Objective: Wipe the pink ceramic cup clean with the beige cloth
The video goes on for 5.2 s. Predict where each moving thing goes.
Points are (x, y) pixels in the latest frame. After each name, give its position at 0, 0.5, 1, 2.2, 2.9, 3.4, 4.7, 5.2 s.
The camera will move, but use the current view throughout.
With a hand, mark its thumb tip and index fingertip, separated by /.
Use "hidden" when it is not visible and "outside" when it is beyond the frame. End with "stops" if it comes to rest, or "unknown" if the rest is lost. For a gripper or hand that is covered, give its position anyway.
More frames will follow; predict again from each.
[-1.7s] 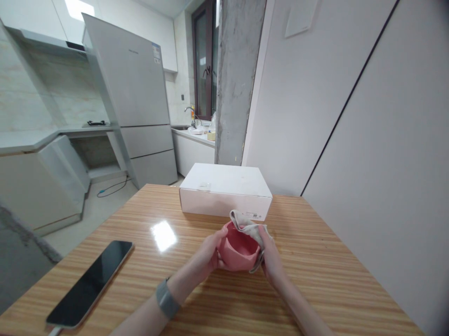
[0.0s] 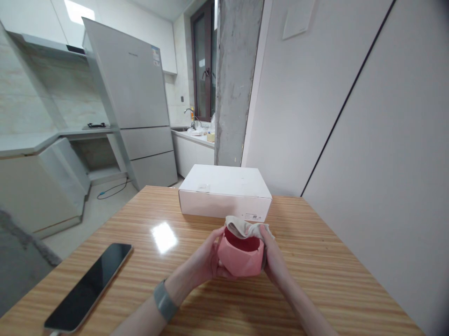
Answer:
pink ceramic cup: (241, 254) (239, 241) (242, 249) (240, 259) (240, 252) (238, 254) (235, 254) (231, 241)
beige cloth: hidden (254, 226) (252, 229) (247, 232) (252, 231) (246, 232) stops
left hand: (224, 229)/(242, 245) (227, 235)/(238, 232) (221, 223)/(237, 246) (223, 227)/(232, 252) (243, 283)/(234, 220) (238, 280)/(239, 225) (226, 230)/(230, 234) (224, 229)/(222, 225)

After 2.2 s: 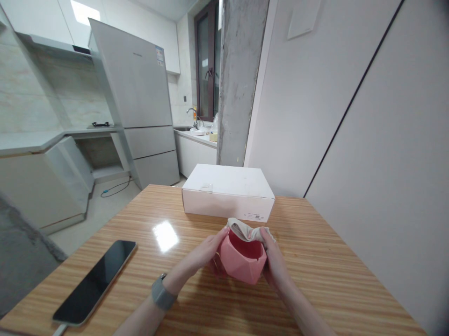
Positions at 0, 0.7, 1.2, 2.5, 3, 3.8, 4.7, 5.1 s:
pink ceramic cup: (243, 258) (243, 251) (241, 253) (238, 253) (234, 240) (235, 237) (237, 235) (243, 240)
beige cloth: (250, 231) (254, 230) (249, 231) (248, 229) (249, 228) (263, 231) (263, 228) (261, 224)
left hand: (226, 226)/(235, 251) (246, 282)/(237, 219) (241, 279)/(242, 224) (229, 229)/(233, 233) (227, 228)/(225, 224) (218, 219)/(236, 222) (225, 223)/(235, 223) (242, 247)/(235, 223)
right hand: (261, 226)/(251, 237) (262, 225)/(253, 226) (253, 230)/(247, 224) (257, 228)/(246, 226) (255, 232)/(251, 220) (258, 232)/(259, 215) (261, 227)/(251, 223) (265, 223)/(247, 226)

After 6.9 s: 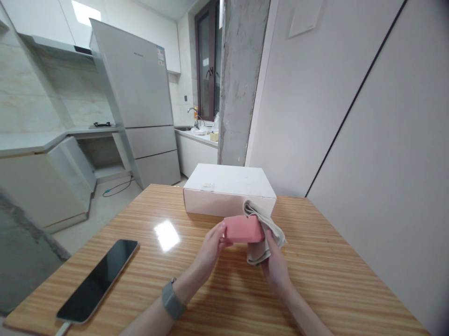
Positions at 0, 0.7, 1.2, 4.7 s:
left hand: (225, 222)/(233, 222) (232, 230)/(228, 220) (225, 224)/(228, 220) (237, 237)/(227, 222)

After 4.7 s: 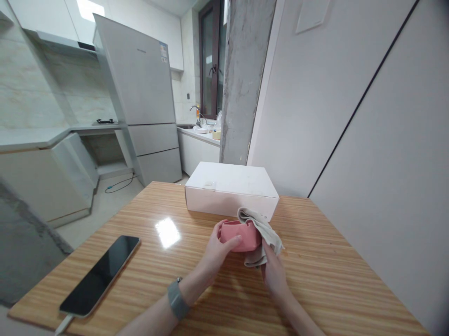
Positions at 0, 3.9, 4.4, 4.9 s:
pink ceramic cup: (240, 236) (242, 237) (253, 238) (238, 238)
beige cloth: hidden hidden (273, 232) (263, 242)
left hand: (239, 236)/(230, 220) (238, 236)/(231, 223) (239, 232)/(234, 221) (232, 229)/(230, 222)

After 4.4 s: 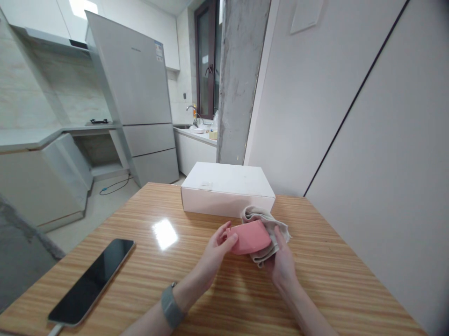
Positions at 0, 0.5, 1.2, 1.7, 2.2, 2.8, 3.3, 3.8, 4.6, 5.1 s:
pink ceramic cup: (249, 238) (234, 239) (248, 247) (241, 246) (235, 238) (236, 238) (231, 236) (238, 238) (234, 235) (227, 227)
beige cloth: (269, 232) (259, 242) (262, 231) (262, 231) (253, 236) (255, 239) (257, 235) (259, 240) (255, 237) (265, 242)
left hand: (235, 233)/(231, 222) (228, 230)/(227, 222) (232, 232)/(247, 238) (236, 242)/(243, 229) (245, 256)/(223, 215) (247, 259)/(228, 212) (219, 220)/(237, 222) (245, 253)/(225, 214) (239, 241)/(224, 218) (233, 244)/(218, 208)
right hand: (273, 224)/(259, 219) (257, 243)/(257, 234) (265, 225)/(252, 228) (264, 228)/(254, 222) (253, 229)/(239, 225) (255, 229)/(239, 229) (260, 232)/(253, 226) (260, 226)/(246, 224) (254, 236)/(244, 229) (281, 231)/(268, 228)

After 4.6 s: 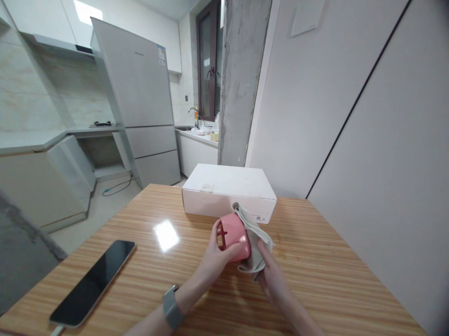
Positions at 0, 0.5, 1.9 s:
pink ceramic cup: (234, 237) (227, 229) (316, 259)
beige cloth: (255, 240) (266, 245) (343, 331)
left hand: (240, 243)/(225, 220) (234, 247)/(219, 210) (334, 283)/(314, 234)
right hand: (255, 238)/(244, 232) (282, 233)/(268, 231) (356, 315)/(344, 287)

